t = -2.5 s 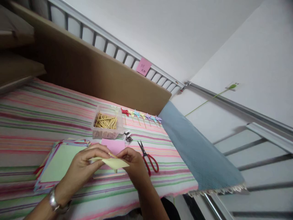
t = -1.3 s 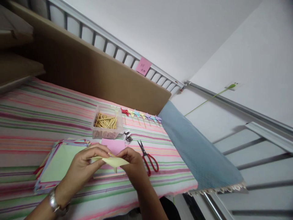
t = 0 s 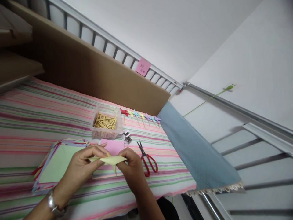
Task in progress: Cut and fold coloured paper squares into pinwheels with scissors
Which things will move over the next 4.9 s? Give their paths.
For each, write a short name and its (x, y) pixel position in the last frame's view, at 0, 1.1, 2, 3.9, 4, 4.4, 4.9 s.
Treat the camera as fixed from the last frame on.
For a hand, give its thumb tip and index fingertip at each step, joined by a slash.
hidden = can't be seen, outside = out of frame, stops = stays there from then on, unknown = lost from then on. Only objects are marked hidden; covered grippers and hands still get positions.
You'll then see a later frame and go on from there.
yellow paper pinwheel on a stick: (111, 159) (108, 153) (116, 141) hidden hidden hidden (118, 111)
left hand: (106, 158)/(106, 160) (110, 151)/(105, 144) (109, 152)/(107, 146) unknown
right hand: (116, 161)/(119, 163) (121, 174)/(121, 175) (121, 171)/(121, 172) unknown

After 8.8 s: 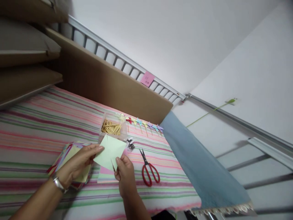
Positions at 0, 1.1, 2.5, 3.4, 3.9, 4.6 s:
light green paper square: (110, 153) (111, 153) (104, 150) (107, 154) stops
red-handled scissors: (147, 167) (147, 166) (122, 207) (119, 201) stops
right hand: (117, 157)/(117, 161) (148, 170)/(149, 164) (117, 219)/(115, 211) (114, 208)/(112, 204) stops

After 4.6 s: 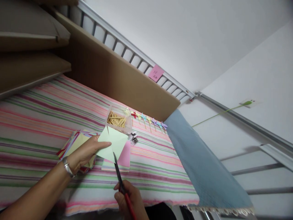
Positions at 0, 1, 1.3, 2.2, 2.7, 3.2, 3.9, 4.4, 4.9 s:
light green paper square: (112, 144) (108, 140) (117, 155) (126, 152) (114, 145) (113, 147) (115, 151) stops
red-handled scissors: (123, 187) (125, 193) (148, 177) (146, 157) (135, 173) (129, 195) (126, 192) stops
left hand: (112, 144)/(117, 139) (109, 141)/(113, 138) (118, 155)/(122, 150) (124, 152)/(126, 147) (117, 145)/(118, 140) (115, 148)/(119, 141) (116, 152)/(121, 146) stops
right hand: (116, 194)/(115, 192) (122, 203)/(120, 196) (138, 180)/(141, 167) (139, 155)/(143, 149) (124, 180)/(127, 167) (125, 203)/(121, 197) (119, 199)/(117, 195) stops

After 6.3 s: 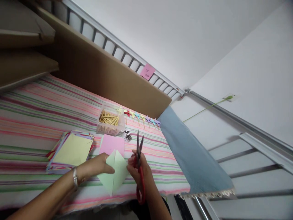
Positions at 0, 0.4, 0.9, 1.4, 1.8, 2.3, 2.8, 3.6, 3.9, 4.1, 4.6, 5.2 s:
light green paper square: (114, 172) (120, 164) (115, 157) (110, 148) (107, 148) (108, 150) (109, 152) (108, 152) (105, 148) (108, 154) (112, 174) (116, 154)
red-handled scissors: (139, 164) (138, 160) (133, 157) (132, 161) (125, 189) (122, 191) (120, 189) (120, 189) (127, 192) (144, 183) (131, 161) (135, 157)
left hand: (114, 171)/(120, 168) (118, 159)/(122, 155) (119, 154)/(120, 150) (113, 146)/(113, 139) (110, 149)/(111, 146) (110, 150)/(113, 143) (110, 151)/(113, 146) (110, 150)/(111, 146) (109, 148)/(109, 146) (109, 155)/(113, 149) (115, 171)/(118, 169) (119, 154)/(122, 148)
right hand: (130, 167)/(132, 153) (130, 163)/(132, 152) (127, 159)/(129, 150) (123, 164)/(126, 154) (120, 199)/(119, 194) (116, 200)/(115, 198) (114, 197)/(113, 194) (113, 197)/(113, 196) (123, 199)/(123, 194) (137, 190)/(137, 176) (126, 167)/(125, 155) (128, 158)/(131, 151)

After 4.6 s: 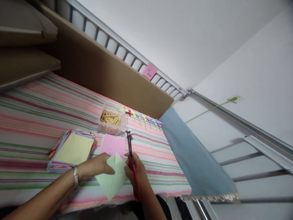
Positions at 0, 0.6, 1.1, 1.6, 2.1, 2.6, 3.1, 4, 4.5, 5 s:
light green paper square: (113, 174) (117, 154) (109, 145) (111, 149) (111, 150) (111, 149) (110, 150) (122, 159) (111, 148) (111, 150)
red-handled scissors: (132, 162) (136, 158) (126, 182) (125, 189) (123, 186) (123, 186) (139, 188) (139, 159) (132, 168) (128, 190)
left hand: (116, 172)/(119, 170) (120, 154)/(123, 148) (111, 145)/(114, 139) (111, 150)/(116, 142) (112, 150)/(117, 144) (112, 150)/(117, 143) (111, 151)/(115, 145) (120, 156)/(124, 154) (114, 147)/(115, 141) (113, 149)/(116, 142)
right hand: (127, 168)/(126, 155) (130, 159)/(133, 152) (120, 187)/(119, 178) (117, 195)/(116, 188) (116, 192)/(115, 185) (115, 193)/(114, 188) (131, 192)/(130, 180) (132, 160)/(134, 150) (123, 172)/(125, 159) (122, 195)/(120, 191)

